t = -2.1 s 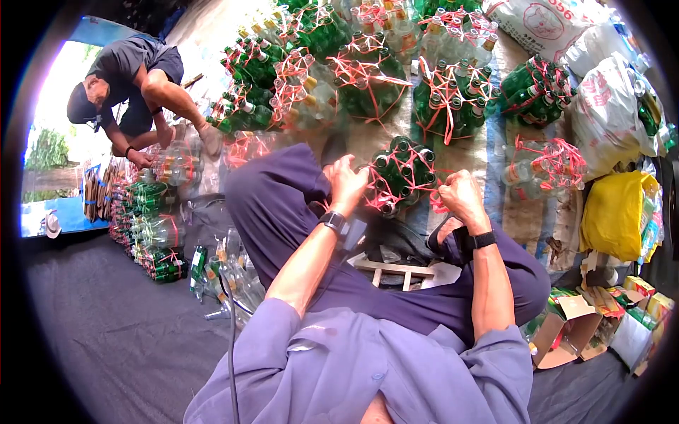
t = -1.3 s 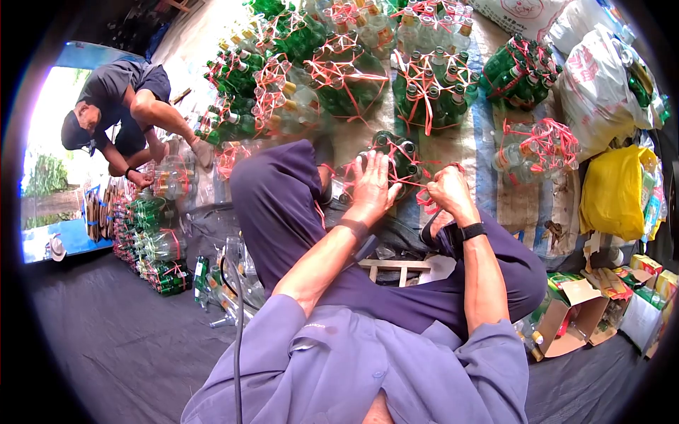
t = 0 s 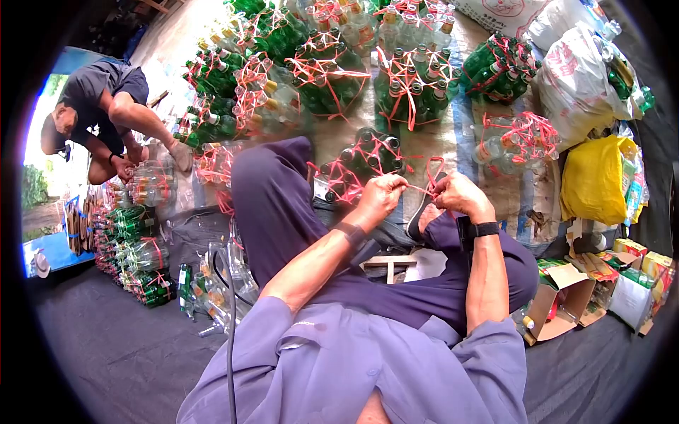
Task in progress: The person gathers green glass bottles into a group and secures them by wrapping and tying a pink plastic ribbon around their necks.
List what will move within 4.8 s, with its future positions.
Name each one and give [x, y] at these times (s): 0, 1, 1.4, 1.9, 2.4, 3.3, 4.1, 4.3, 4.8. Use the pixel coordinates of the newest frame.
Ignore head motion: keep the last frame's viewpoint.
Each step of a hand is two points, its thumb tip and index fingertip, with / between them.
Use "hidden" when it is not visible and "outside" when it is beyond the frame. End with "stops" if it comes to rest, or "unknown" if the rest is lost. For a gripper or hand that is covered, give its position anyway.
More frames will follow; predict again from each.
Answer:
pink plastic ribbon: [426, 187] [451, 179] [453, 169] [436, 158] [422, 153] [417, 140] stops
left hand: [404, 185]/[405, 182] [413, 184]/[412, 181] [418, 182]/[418, 178] [419, 167]/[422, 170] [420, 164]/[423, 165] [417, 153]/[419, 158] [418, 150]/[423, 151] stops
right hand: [439, 200]/[436, 195] [504, 176]/[505, 174] [492, 159]/[497, 159] [472, 138]/[482, 134] [423, 154]/[426, 154] [426, 138]/[426, 143] [423, 131]/[419, 134] [421, 126]/[419, 136] [423, 131]/[426, 144]

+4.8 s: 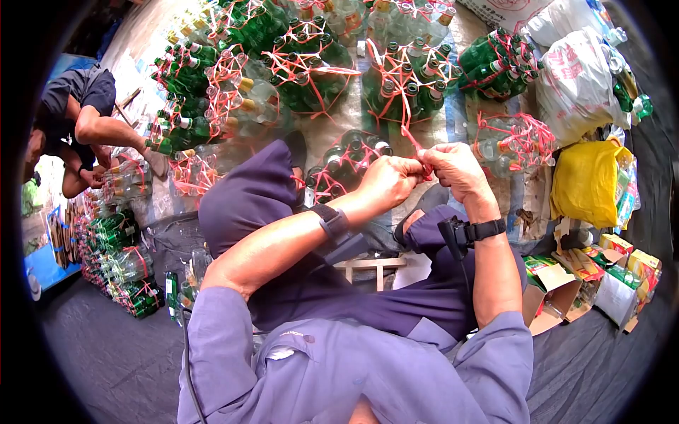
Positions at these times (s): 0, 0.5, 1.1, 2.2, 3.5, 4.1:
pink plastic ribbon: [421, 158] [428, 156] [428, 153] [412, 151] [410, 156] [397, 156]
left hand: [419, 173]/[424, 171] [416, 164]/[421, 163] [414, 163]/[421, 153] [413, 161]/[420, 165] [414, 152]/[419, 158] [394, 138]/[398, 148]
right hand: [423, 148]/[426, 162] [445, 133]/[442, 137] [452, 133]/[445, 136] [418, 157]/[420, 154] [414, 157]/[419, 159] [415, 160]/[414, 161]

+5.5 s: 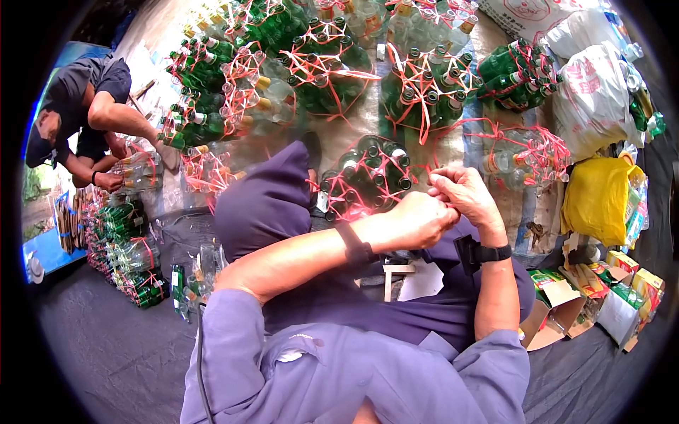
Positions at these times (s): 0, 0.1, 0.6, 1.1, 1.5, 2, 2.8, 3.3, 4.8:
bundle of green glass bottles: [366, 178] [366, 178] [366, 178] [366, 178] [366, 178] [366, 178] [380, 192] [381, 190] [361, 178]
pink plastic ribbon: [433, 174] [432, 178] [412, 222] [403, 222] [410, 225] [406, 221] [399, 227] [397, 225] [383, 226]
left hand: [443, 225]/[444, 219] [439, 234]/[443, 227] [428, 265]/[429, 261] [422, 275]/[424, 271] [422, 290]/[422, 284] [420, 277]/[420, 271] [385, 206]/[387, 162] [365, 207]/[359, 156] [319, 172]/[310, 151]
right hand: [433, 174]/[430, 174] [433, 176]/[431, 176] [421, 195]/[418, 194] [400, 200]/[397, 202] [399, 199]/[395, 205] [402, 195]/[402, 200] [410, 188]/[413, 194] [403, 191]/[407, 198] [385, 207]/[385, 207]

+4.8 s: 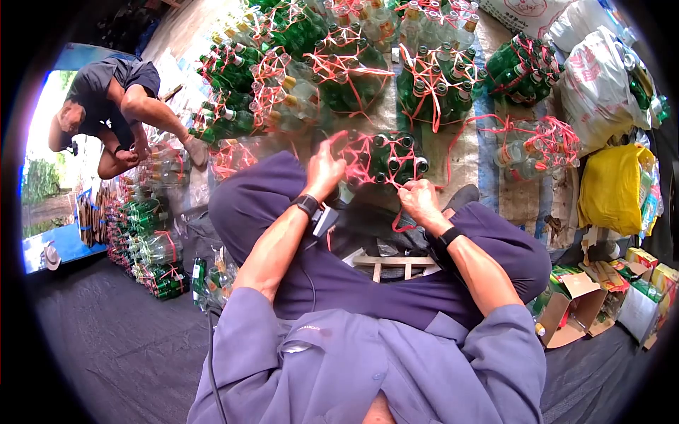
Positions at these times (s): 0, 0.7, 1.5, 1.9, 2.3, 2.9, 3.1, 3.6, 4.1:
pink plastic ribbon: [401, 207] [400, 210] [405, 202] [409, 201] [413, 204] [414, 206] [417, 205] stops
left hand: [340, 157]/[332, 139] [382, 181]/[386, 151] [387, 181]/[396, 155] [389, 178]/[397, 154] [390, 177]/[397, 154] [394, 172]/[402, 159] [401, 175]/[411, 162] [402, 182]/[423, 157] [403, 180]/[423, 158]
right hand: [402, 188]/[402, 189] [396, 185]/[398, 191] [407, 174]/[411, 175] [414, 174]/[418, 177] [421, 179]/[423, 184] [421, 182]/[423, 187] [419, 181]/[423, 188] [411, 178]/[423, 186] [411, 183]/[420, 187]

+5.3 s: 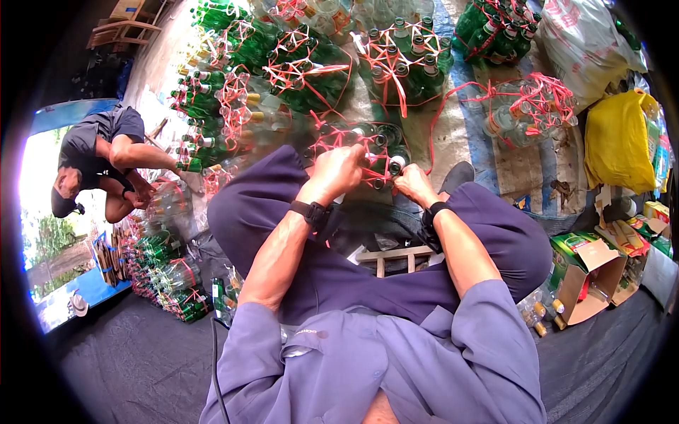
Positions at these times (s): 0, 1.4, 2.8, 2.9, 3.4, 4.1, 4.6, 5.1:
pink plastic ribbon: [388, 180] [407, 185] [372, 204] [370, 204] [368, 202] [364, 201] [364, 188] [366, 180]
left hand: [354, 161]/[361, 153] [355, 162]/[359, 153] [316, 152]/[310, 139] [316, 153]/[311, 138] [296, 157]/[287, 139] [353, 211]/[349, 188] [364, 199]/[359, 187] [363, 192]/[360, 177]
right hand: [396, 177]/[399, 179] [408, 170]/[418, 174] [370, 207]/[380, 212] [366, 207]/[375, 213] [364, 205]/[374, 210] [365, 205]/[374, 209] [363, 205]/[371, 206] [362, 202]/[368, 205]

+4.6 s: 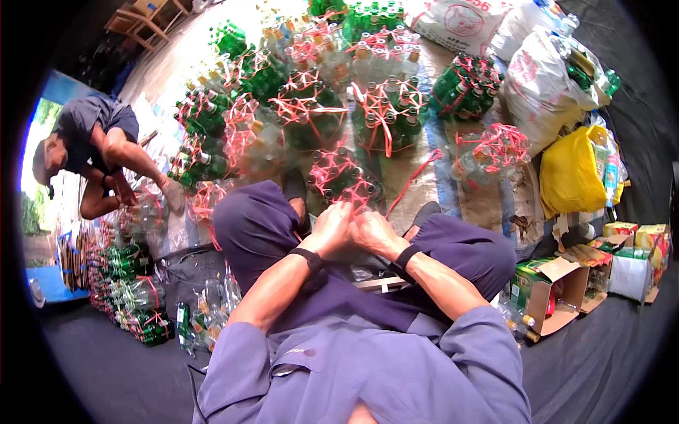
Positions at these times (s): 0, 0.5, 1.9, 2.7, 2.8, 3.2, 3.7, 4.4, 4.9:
pink plastic ribbon: [354, 210] [355, 205] [351, 215] [351, 204] [353, 209] [368, 210] [371, 217] [357, 211] [352, 216]
left hand: [353, 220]/[350, 210] [351, 216]/[350, 203] [345, 216]/[344, 207] [346, 212]/[345, 209] [346, 209]/[345, 210] [344, 205]/[346, 209] stops
right hand: [354, 223]/[360, 226] [351, 223]/[356, 226] [349, 231]/[355, 234] [355, 210]/[356, 218] [356, 207]/[356, 217] [380, 199]/[381, 213] [368, 194]/[378, 211] [360, 200]/[364, 205] [354, 219]/[362, 223]

